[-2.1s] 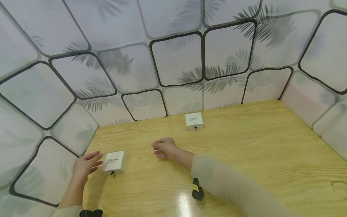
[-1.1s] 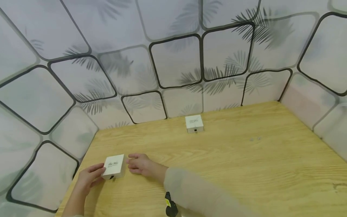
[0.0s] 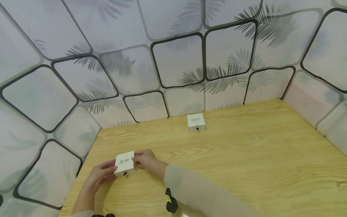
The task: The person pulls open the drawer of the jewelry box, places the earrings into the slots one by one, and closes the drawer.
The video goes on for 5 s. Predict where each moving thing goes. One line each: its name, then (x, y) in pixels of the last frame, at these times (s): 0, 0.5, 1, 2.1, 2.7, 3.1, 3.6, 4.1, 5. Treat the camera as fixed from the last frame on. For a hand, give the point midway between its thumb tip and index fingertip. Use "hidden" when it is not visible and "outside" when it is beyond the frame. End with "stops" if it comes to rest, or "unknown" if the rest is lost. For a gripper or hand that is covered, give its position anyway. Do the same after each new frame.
white jewelry box with drawer: (125, 164) (133, 160) (138, 159) (153, 154) (163, 151) (171, 151) (178, 150) (188, 150) (199, 149)
left hand: (118, 164) (125, 160) (130, 157) (145, 152) (154, 150) (162, 149) (170, 148) (180, 147) (190, 147)
right hand: (132, 156) (138, 154) (144, 153) (159, 148) (169, 146) (177, 145) (185, 145) (195, 144) (205, 144)

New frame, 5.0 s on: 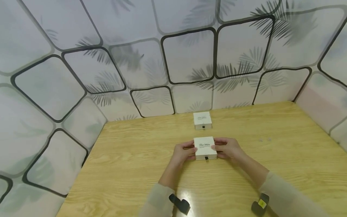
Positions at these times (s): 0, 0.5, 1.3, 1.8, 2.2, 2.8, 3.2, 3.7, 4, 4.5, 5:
right hand: (211, 143) (214, 143) (215, 144) (222, 148) (226, 155) (219, 159) (212, 159) (206, 159) stops

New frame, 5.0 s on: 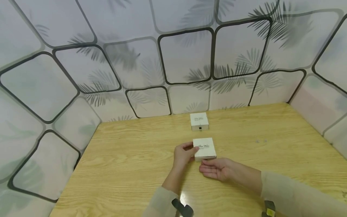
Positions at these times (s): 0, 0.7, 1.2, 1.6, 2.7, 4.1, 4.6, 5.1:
white jewelry box with drawer: (204, 148) (204, 149) (205, 150) (205, 151) (206, 154) stops
right hand: (202, 161) (203, 164) (203, 166) (203, 168) (204, 176) (205, 181) (207, 184) (216, 185)

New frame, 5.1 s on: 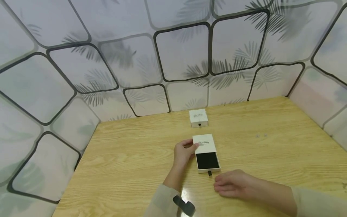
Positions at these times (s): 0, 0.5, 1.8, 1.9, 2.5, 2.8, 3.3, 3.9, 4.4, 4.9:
right hand: (216, 182) (224, 170) (244, 145) (245, 144) (256, 136) (257, 135) (254, 135) (253, 135) stops

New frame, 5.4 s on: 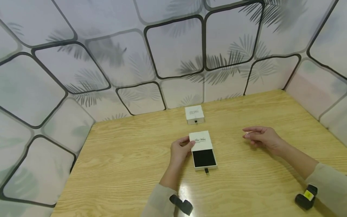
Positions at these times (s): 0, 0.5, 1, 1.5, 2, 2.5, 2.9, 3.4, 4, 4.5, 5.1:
small silver earring: (247, 133) (244, 135) (242, 137) (239, 140) (236, 143) (230, 144) (225, 146) (216, 149) (205, 152) (199, 156) (197, 158)
right hand: (245, 133) (243, 135) (240, 139) (237, 140) (235, 143) (228, 144) (224, 147) (215, 150) (203, 153) (198, 158) (196, 159)

